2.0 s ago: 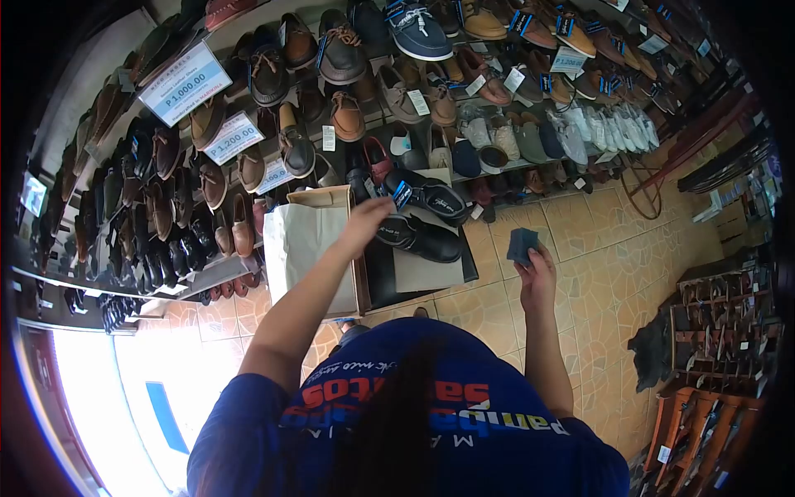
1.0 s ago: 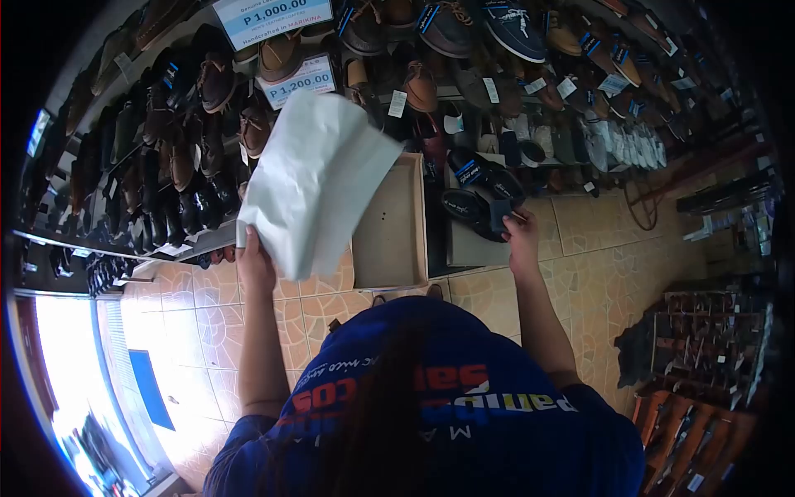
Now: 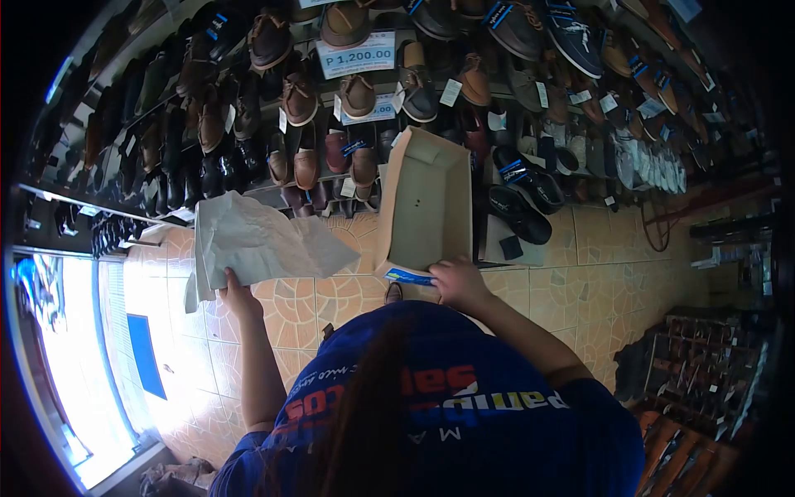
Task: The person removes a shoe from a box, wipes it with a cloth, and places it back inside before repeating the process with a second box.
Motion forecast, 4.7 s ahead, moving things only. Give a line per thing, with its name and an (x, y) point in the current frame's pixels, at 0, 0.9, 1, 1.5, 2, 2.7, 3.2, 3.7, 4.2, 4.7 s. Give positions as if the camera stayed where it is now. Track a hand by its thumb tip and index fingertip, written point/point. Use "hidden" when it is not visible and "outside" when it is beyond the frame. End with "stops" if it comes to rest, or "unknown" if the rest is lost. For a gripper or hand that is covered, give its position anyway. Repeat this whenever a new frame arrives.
white wrapping paper sheet: (258, 242) (221, 312) (223, 305) (215, 288) (226, 234) (367, 159) (389, 205) (381, 199) (365, 190) (384, 178)
brown cardboard shoebox: (426, 205) (345, 232) (359, 246) (426, 167) (432, 204) (453, 189) stops
left hand: (225, 266)/(222, 266) (204, 349)/(206, 351) (201, 340)/(200, 343) (198, 310)/(199, 315) (207, 262)/(208, 254) (247, 221)/(267, 197) (278, 223)/(283, 213) (262, 222)/(257, 193) (266, 205)/(268, 172) (336, 190)/(358, 147)
right hand: (436, 286)/(436, 276) (361, 210)/(360, 220) (358, 227)/(364, 234) (426, 270)/(432, 264) (438, 277)/(432, 261) (436, 188)/(426, 183) (484, 210)/(488, 210) (496, 205)/(502, 212) (435, 226)/(448, 185) (414, 223)/(429, 187)

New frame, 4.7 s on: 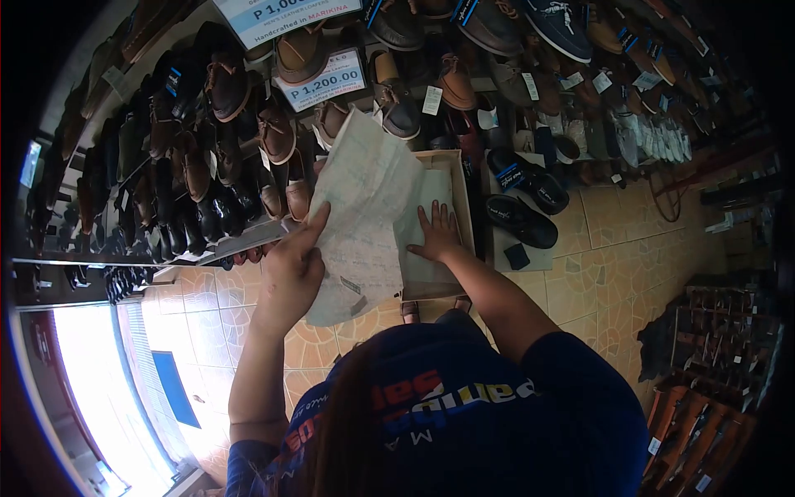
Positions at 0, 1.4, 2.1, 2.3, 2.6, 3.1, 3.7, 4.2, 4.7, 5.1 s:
white wrapping paper sheet: (369, 217) (391, 234) (376, 240) (380, 243) (397, 244) (449, 224) (439, 223) (423, 222) (415, 234) (415, 234)
black leather shoe: (520, 221) (534, 225) (420, 238) (417, 239) (416, 239) hidden hidden hidden hidden hidden
black leather shoe with blue tag: (528, 180) (528, 180) (528, 180) (528, 180) (528, 180) (528, 180) (528, 180) (529, 174) (506, 156) (440, 217)
left hand: (312, 257)/(325, 209) (340, 263)/(357, 213) (342, 257)/(359, 208) (347, 263)/(365, 215) (374, 265)/(389, 207) (415, 245)/(403, 204) (457, 242)/(450, 206) (451, 255)/(446, 208) (483, 274)/(461, 249) (491, 291)/(479, 263)
right hand: (412, 246)/(423, 207) (510, 188)/(505, 183) (432, 261)/(431, 246) (425, 262)/(425, 249) (426, 264)/(426, 251) (474, 239)/(451, 231) (492, 237)/(458, 237) (539, 202)/(544, 192) (545, 168)/(542, 154) (438, 194)/(439, 196)

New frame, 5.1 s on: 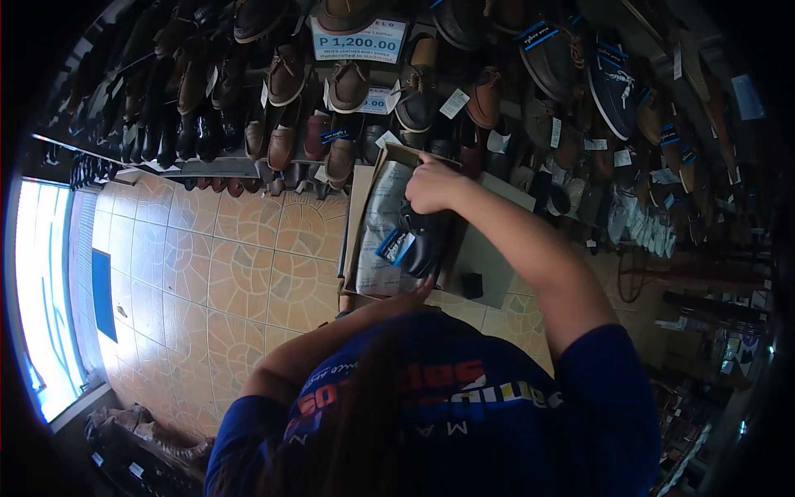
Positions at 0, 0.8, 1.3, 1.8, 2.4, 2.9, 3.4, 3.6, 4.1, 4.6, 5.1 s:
brown cardboard shoebox: (397, 224) (401, 227) (397, 227) (367, 226) (376, 220) (350, 266) (384, 246) (386, 245) (385, 252) (382, 248) (385, 241)
brown cardboard shoebox lid: hidden hidden hidden hidden (451, 217) (382, 230) (394, 221) (392, 222) stops
black leather shoe with blue tag: (420, 234) (405, 246) (405, 246) (405, 246) (405, 246) hidden hidden hidden hidden hidden hidden
left hand: (437, 315)/(435, 282) (361, 239)/(347, 219) (348, 245)/(344, 241) (318, 257)/(321, 253) (326, 255)/(331, 252) (344, 240)/(347, 230) (357, 224)/(342, 214) (357, 223)/(341, 215) (351, 259)/(343, 254) (351, 256)/(355, 255) (353, 260)/(352, 251)
right hand: (422, 200)/(422, 202) (442, 205)/(450, 193) (440, 248)/(436, 246) (402, 262)/(395, 258) (462, 262)/(471, 243) (395, 278)/(419, 248) (423, 250)/(439, 241) (423, 246)/(436, 241) (412, 295)/(416, 291) (410, 295)/(403, 282) (470, 286)/(485, 281)

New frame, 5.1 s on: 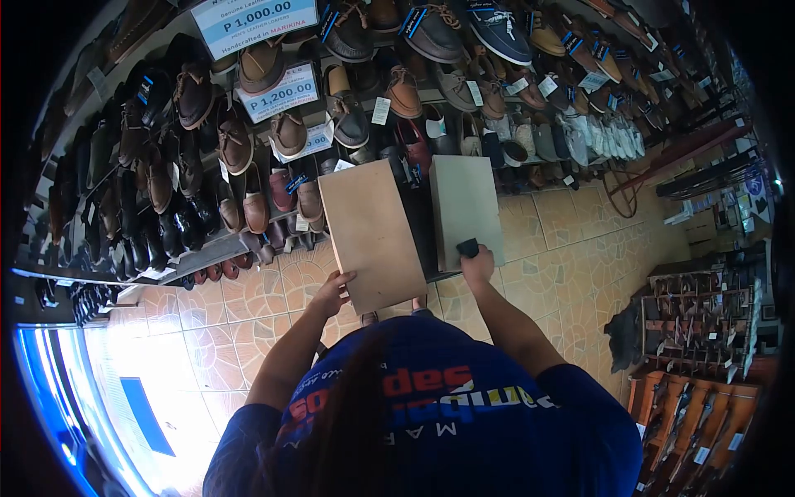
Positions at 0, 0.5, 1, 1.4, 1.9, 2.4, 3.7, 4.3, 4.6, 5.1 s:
small dark blue cloth: (468, 248) (456, 239) (525, 235) (532, 214) (407, 269) (377, 291) (420, 234) (511, 217) (561, 181) (575, 228)
brown cardboard shoebox: (374, 248) (393, 237) (468, 207) (462, 180) stops
brown cardboard shoebox lid: (371, 235) (391, 225) (479, 209) stops
gray shoebox with blue label: hidden hidden (366, 235) (367, 245) (364, 247) (349, 268) (369, 217) (488, 196) (494, 238) (488, 181)
gray shoebox lid: hidden (360, 213) (360, 213) (367, 225) (347, 234) (332, 256) (320, 191) (520, 180) (617, 133) (623, 158)
left hand: (352, 273)/(350, 270) (375, 273)/(374, 259) (456, 244)/(444, 230) (358, 256)/(340, 264) (355, 267)/(348, 272) (344, 290)/(344, 288) (371, 249)/(371, 239) (448, 200)/(453, 205) (459, 205)/(449, 199) (418, 213)/(419, 200)
right hand: (465, 255)/(476, 245) (466, 237)/(445, 237) (529, 228)/(517, 227) (533, 214)/(530, 212) (404, 268)/(403, 264) (380, 287)/(379, 288) (425, 232)/(416, 228) (515, 217)/(508, 215) (573, 181)/(558, 169) (578, 238)/(584, 226)

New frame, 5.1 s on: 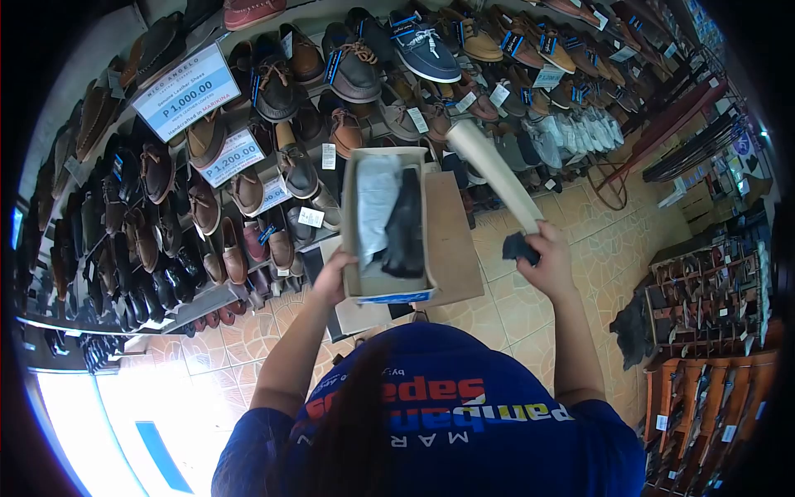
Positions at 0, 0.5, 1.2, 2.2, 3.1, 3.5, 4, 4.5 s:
small dark blue cloth: (519, 248) (486, 247) (511, 257) hidden (509, 237) (487, 263) (475, 249) hidden
gray shoebox with blue label: (389, 226) (291, 264) (429, 247) (407, 321) stops
gray shoebox lid: (496, 176) (436, 251) hidden hidden hidden hidden hidden hidden
black slip-on loafer: (405, 226) (405, 226) (405, 226) (445, 254) (471, 243) (440, 251) (406, 261) (405, 243)
left hand: (355, 259)/(360, 244) (267, 298)/(276, 293) (403, 257)/(402, 233) (427, 261)/(427, 257) (447, 284)/(459, 252) (399, 255)/(437, 243) (371, 238)/(419, 254) (367, 231)/(412, 236)
right hand: (523, 258)/(529, 244) (493, 253)/(487, 243) (515, 258)/(511, 254) (455, 259)/(451, 262) (520, 242)/(500, 233) (506, 272)/(478, 247) (480, 256)/(474, 236) (413, 280)/(419, 282)

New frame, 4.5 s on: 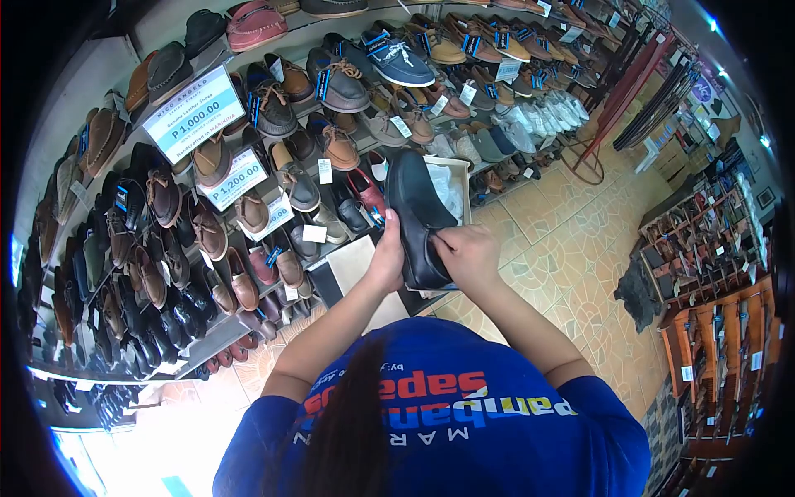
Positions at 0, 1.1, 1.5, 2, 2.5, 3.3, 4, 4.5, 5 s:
small dark blue cloth: hidden (410, 242) (426, 239) (396, 251) (424, 201) (435, 217) (405, 253) (413, 248) (405, 275)
black slip-on loafer: (420, 217) (414, 240) (407, 232) (415, 246) (413, 259) (399, 229) (370, 209) (370, 211) (356, 215)
left hand: (387, 208)/(424, 211) (379, 214)/(417, 224) (372, 211)/(415, 220) (380, 218)/(407, 229) (387, 223)/(410, 242) (354, 217)/(403, 220) (325, 208)/(375, 200) (323, 212)/(371, 197) (306, 224)/(347, 206)
right hand: (435, 243)/(441, 243) (432, 258)/(409, 258) (444, 244)/(422, 245) (422, 264)/(398, 270) (444, 207)/(425, 209) (433, 232)/(431, 222) (416, 268)/(414, 246) (437, 265)/(418, 256) (429, 282)/(414, 270)

